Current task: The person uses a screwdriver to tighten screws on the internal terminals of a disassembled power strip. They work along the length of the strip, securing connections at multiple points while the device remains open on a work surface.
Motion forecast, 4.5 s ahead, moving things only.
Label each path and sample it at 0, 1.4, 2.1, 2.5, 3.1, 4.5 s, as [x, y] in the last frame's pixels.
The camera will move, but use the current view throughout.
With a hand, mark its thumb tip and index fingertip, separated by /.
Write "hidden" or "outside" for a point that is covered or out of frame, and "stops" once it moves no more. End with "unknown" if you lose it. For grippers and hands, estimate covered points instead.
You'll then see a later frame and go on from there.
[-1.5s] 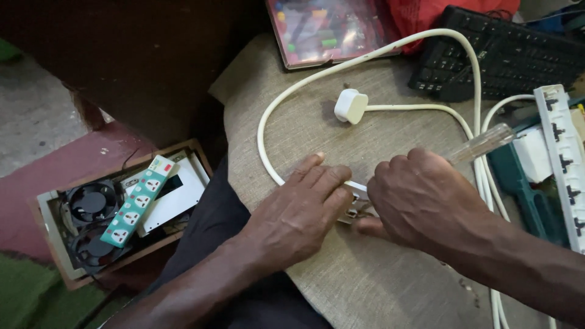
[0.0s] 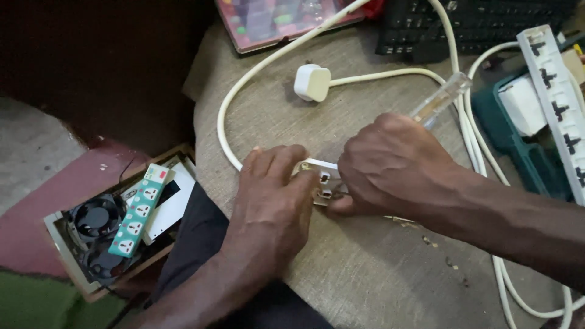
open white power strip with cord: [327, 183] [365, 191] [405, 200] [405, 200] [409, 202] [399, 197]
large clear-handled screwdriver: [425, 114] [540, 121] [393, 248] [379, 263] [512, 301] [432, 243]
left hand: [311, 190]/[318, 174] [319, 188]/[317, 180] [348, 262]/[342, 226] [342, 286]/[350, 250] [315, 217]/[329, 155] [318, 214]/[329, 160]
right hand: [329, 214]/[386, 187] [379, 161]/[423, 171] [444, 243]/[449, 225] [396, 258]/[441, 237] [472, 274]/[483, 261] [390, 226]/[413, 226]

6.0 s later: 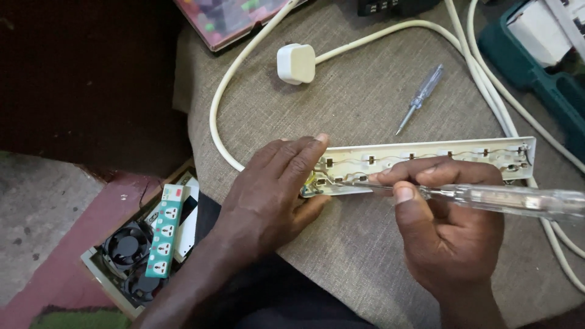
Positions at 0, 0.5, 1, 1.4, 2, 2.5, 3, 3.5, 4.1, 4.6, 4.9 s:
open white power strip with cord: [414, 155] [379, 159] [351, 169] [369, 161] [417, 163] [405, 153] [420, 156] [425, 167] [426, 160] [425, 178] [430, 178]
large clear-handled screwdriver: [457, 194] [454, 177] [434, 151] [440, 184] [453, 210] [461, 183] [459, 199] [447, 214] [451, 187] [497, 265] [452, 275]
left hand: [329, 198]/[326, 137] [329, 197]/[326, 139] [329, 200]/[326, 140] [330, 198]/[328, 141] [329, 198]/[326, 154] [319, 191]/[323, 160] [316, 169]/[319, 171] [312, 175]/[315, 175] [324, 177]/[325, 170] [325, 194]/[327, 189] [328, 201]/[332, 194]
right hand: [403, 184]/[432, 181] [402, 174]/[423, 169] [372, 163]/[388, 154] [377, 183]/[397, 172] [398, 195]/[422, 193] [404, 175]/[428, 173] [400, 187]/[427, 183] [395, 199]/[406, 196] [401, 180]/[411, 175] [439, 235]/[468, 239] [410, 251]/[433, 250]

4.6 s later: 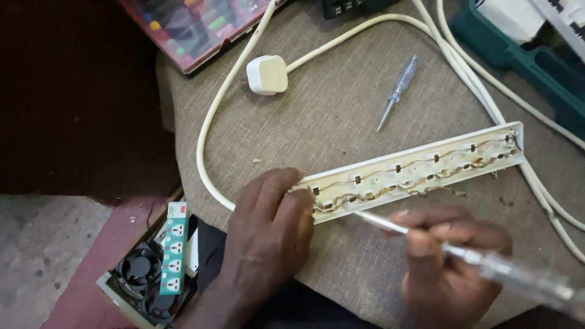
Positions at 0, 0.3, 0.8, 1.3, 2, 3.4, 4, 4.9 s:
open white power strip with cord: [405, 175] [409, 173] [403, 172] [406, 173] [399, 173] [402, 172] [421, 177] [428, 180]
large clear-handled screwdriver: [475, 259] [434, 272] [411, 264] [442, 259] [426, 264] [455, 282] [494, 289] [504, 267]
left hand: [305, 203]/[307, 198] [309, 210]/[311, 202] [322, 218]/[313, 204] [324, 216]/[314, 207] [322, 213]/[310, 207] [310, 241]/[308, 199] [321, 229]/[330, 211] [356, 203]/[343, 209]
right hand: [416, 234]/[446, 234] [390, 252]/[415, 248] [352, 236]/[353, 222] [379, 235]/[378, 226] [358, 235]/[356, 220] [395, 259]/[393, 246] [443, 262]/[427, 250] [457, 258]/[433, 258]

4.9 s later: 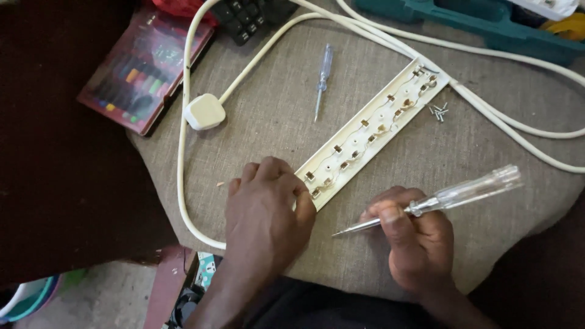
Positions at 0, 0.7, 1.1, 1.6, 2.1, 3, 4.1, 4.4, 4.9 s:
open white power strip with cord: [359, 149] [365, 131] [356, 131] [342, 122] [333, 136] [317, 155] [328, 142] [336, 146] [334, 147]
large clear-handled screwdriver: [431, 203] [353, 134] [339, 130] [323, 129] [347, 129] [412, 136] [361, 124] [400, 116] [461, 163]
left hand: [302, 191]/[298, 200] [308, 197]/[301, 197] [306, 189]/[295, 190] [299, 182]/[285, 184] [299, 182]/[288, 183] [277, 207]/[273, 194] [333, 164]/[322, 162] [320, 152]/[334, 153] [322, 155]/[331, 155]
right hand: [389, 209]/[375, 216] [342, 161]/[330, 155] [328, 154]/[321, 148] [317, 149]/[307, 147] [340, 158]/[329, 140] [397, 144]/[377, 149] [344, 146]/[346, 148] [378, 140]/[360, 146] [381, 156]/[397, 149]

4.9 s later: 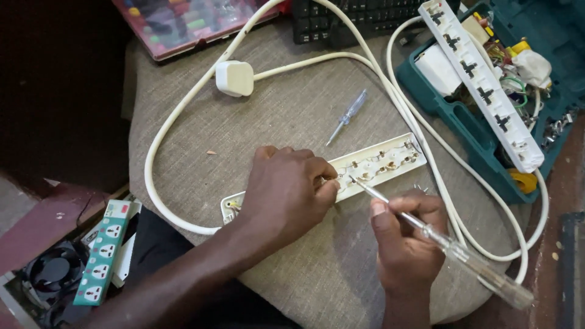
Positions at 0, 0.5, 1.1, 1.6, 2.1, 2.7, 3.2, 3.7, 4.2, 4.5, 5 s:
large clear-handled screwdriver: [443, 242] [440, 229] [419, 232] [418, 216] [452, 203] [433, 218] [411, 230] [423, 218] [421, 215] [444, 221] [449, 188]
left hand: [331, 178]/[333, 182] [333, 178]/[326, 195] [335, 177]/[325, 191] [332, 179]/[322, 193] [330, 178]/[323, 194] [334, 178]/[324, 196] [332, 179]/[324, 190] [336, 182]/[325, 190] [337, 182]/[326, 192] [334, 183]/[326, 195] [342, 187]/[340, 180]
right hand: [379, 205]/[396, 206] [383, 202]/[373, 193] [355, 194]/[364, 189] [352, 188]/[356, 176] [372, 181]/[381, 173] [359, 183]/[376, 186] [347, 189]/[365, 190] [356, 184]/[371, 182] [353, 185]/[367, 183] [368, 194]/[377, 194] [405, 185]/[404, 169]

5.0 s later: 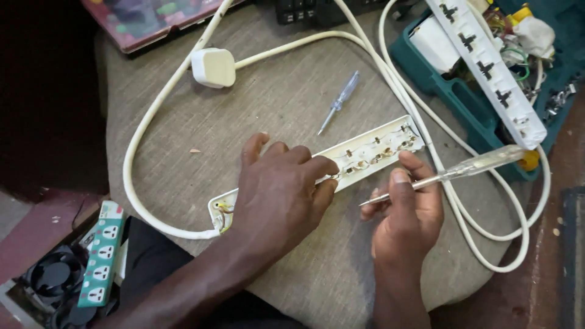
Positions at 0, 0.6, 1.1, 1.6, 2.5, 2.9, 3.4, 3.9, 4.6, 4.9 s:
open white power strip with cord: [340, 164] [365, 154] [270, 186] [266, 188] [269, 186] [269, 189] [265, 185] [269, 188] stops
large clear-handled screwdriver: [448, 175] [443, 164] [489, 231] [473, 207] [458, 157] [473, 161] [474, 156] [500, 172] [482, 172] [479, 182]
left hand: [335, 180]/[333, 172] [363, 172]/[347, 165] [368, 157]/[376, 172] [363, 153]/[375, 168] [358, 164]/[353, 182] [355, 161]/[351, 180] [354, 162]/[350, 179] [351, 165]/[364, 168] stops
right hand: [401, 173]/[400, 156] [398, 164]/[390, 154] [421, 184]/[433, 181] [410, 182]/[421, 176] [386, 157]/[387, 154] [394, 155]/[395, 151] [398, 155]/[397, 151] [424, 157]/[412, 158] [400, 159]/[397, 156] [406, 157]/[401, 155]

